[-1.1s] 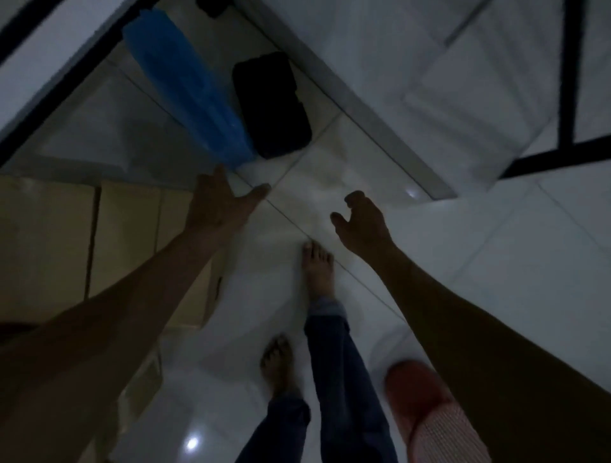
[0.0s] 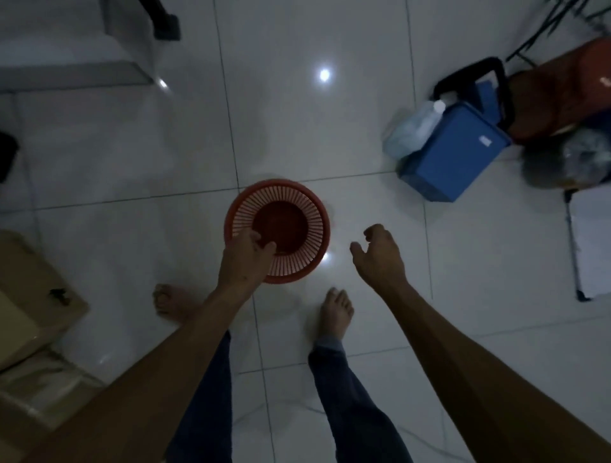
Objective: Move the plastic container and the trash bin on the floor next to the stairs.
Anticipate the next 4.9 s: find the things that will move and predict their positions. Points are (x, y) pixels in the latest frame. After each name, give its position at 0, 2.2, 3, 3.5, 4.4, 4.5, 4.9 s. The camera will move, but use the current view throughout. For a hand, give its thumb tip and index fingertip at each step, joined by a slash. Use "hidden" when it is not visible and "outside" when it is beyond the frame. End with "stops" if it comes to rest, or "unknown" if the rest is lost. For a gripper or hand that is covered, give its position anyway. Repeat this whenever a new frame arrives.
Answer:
left hand: (275, 242)/(263, 235) (7, 262)/(5, 251) outside unknown
right hand: (352, 241)/(366, 232) (50, 223)/(63, 202) unknown

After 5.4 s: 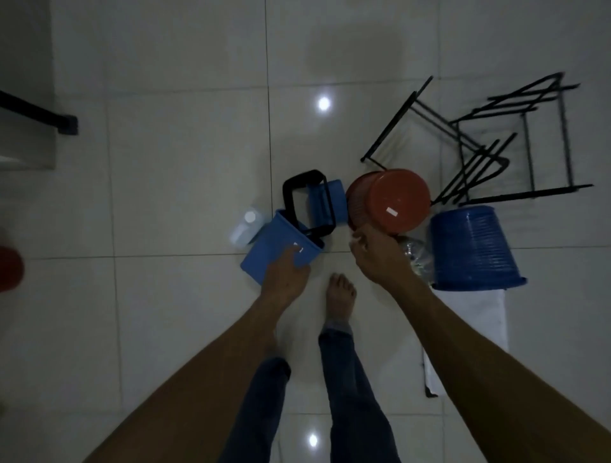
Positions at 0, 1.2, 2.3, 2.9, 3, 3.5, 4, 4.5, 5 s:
blue rectangular trash bin: (277, 248) (273, 251) (237, 290) (259, 290) (248, 268) (240, 298) (245, 299) (249, 297) (247, 288)
blue and black swing lid: (315, 202) (319, 198) (254, 283) (210, 301) (206, 308) (219, 301) (227, 294) (235, 298) (240, 294)
left hand: (308, 262)/(302, 249) (277, 246)/(273, 250) (199, 301)/(207, 314) (183, 300)/(192, 298) (182, 300)/(190, 297) (177, 306)/(188, 300) (200, 304)/(198, 295) (206, 312)/(205, 302) (210, 304)/(210, 297)
right hand: (356, 246)/(358, 244) (335, 206)/(334, 199) (227, 296)/(236, 300) (189, 349)/(186, 337) (192, 341)/(193, 328) (214, 315)/(245, 287) (224, 291)/(249, 278) (253, 291)/(256, 284) (254, 290)/(257, 273)

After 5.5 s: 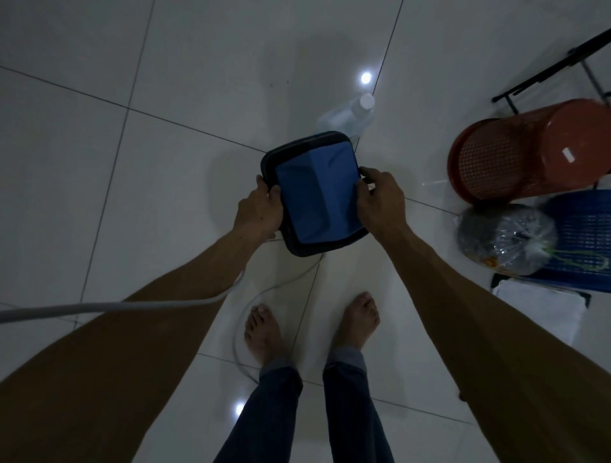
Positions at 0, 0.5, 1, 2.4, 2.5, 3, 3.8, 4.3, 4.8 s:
blue rectangular trash bin: (318, 205) (316, 206) (316, 207) hidden hidden hidden hidden outside outside
blue and black swing lid: (315, 194) (312, 194) (313, 195) hidden hidden hidden hidden outside outside

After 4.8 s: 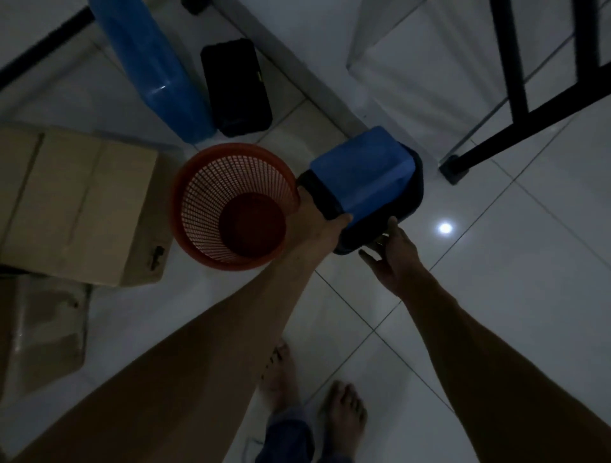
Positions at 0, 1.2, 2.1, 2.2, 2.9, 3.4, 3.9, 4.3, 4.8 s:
blue rectangular trash bin: (355, 224) (344, 215) stops

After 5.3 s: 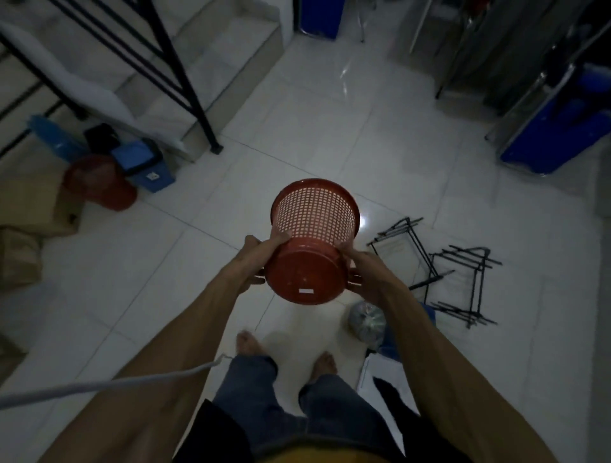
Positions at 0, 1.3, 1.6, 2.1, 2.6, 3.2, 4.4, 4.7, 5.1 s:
red mesh waste basket: (312, 242) (30, 193) (23, 196) (53, 176) (109, 244) (116, 240) (106, 223) stops
left hand: (294, 228)/(269, 243) outside outside outside (24, 222)/(25, 225) (34, 218)/(34, 223) outside outside outside/(3, 331)
right hand: (333, 241)/(339, 255) outside outside outside (70, 210)/(78, 212) (76, 207)/(90, 206) outside outside outside/(50, 418)

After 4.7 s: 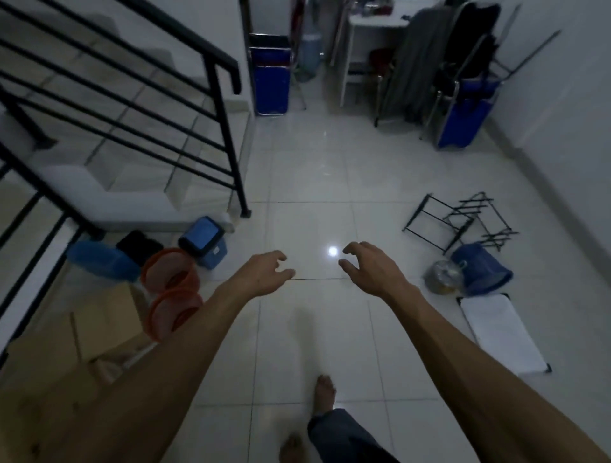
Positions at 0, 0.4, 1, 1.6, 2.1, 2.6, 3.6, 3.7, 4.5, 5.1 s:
blue mesh waste basket: (480, 269) (480, 269) (480, 269) (480, 269) (480, 269) (477, 265) (511, 250) (518, 250) (459, 265) (314, 300)
left hand: (295, 272)/(285, 260) (416, 277)/(402, 267) (580, 263)/(560, 264) (568, 229)/(563, 232) (506, 261)/(507, 262) (487, 276)/(481, 275) (523, 254)/(512, 246) (539, 259)/(524, 249) (498, 294)/(478, 288) (322, 333)/(314, 338)
right hand: (342, 260)/(347, 252) (473, 288)/(479, 281) outside outside/(609, 243) (531, 271)/(532, 264) (504, 273)/(500, 268) (561, 244)/(566, 251) (576, 247)/(580, 255) (532, 247)/(529, 255) (360, 279)/(361, 286)

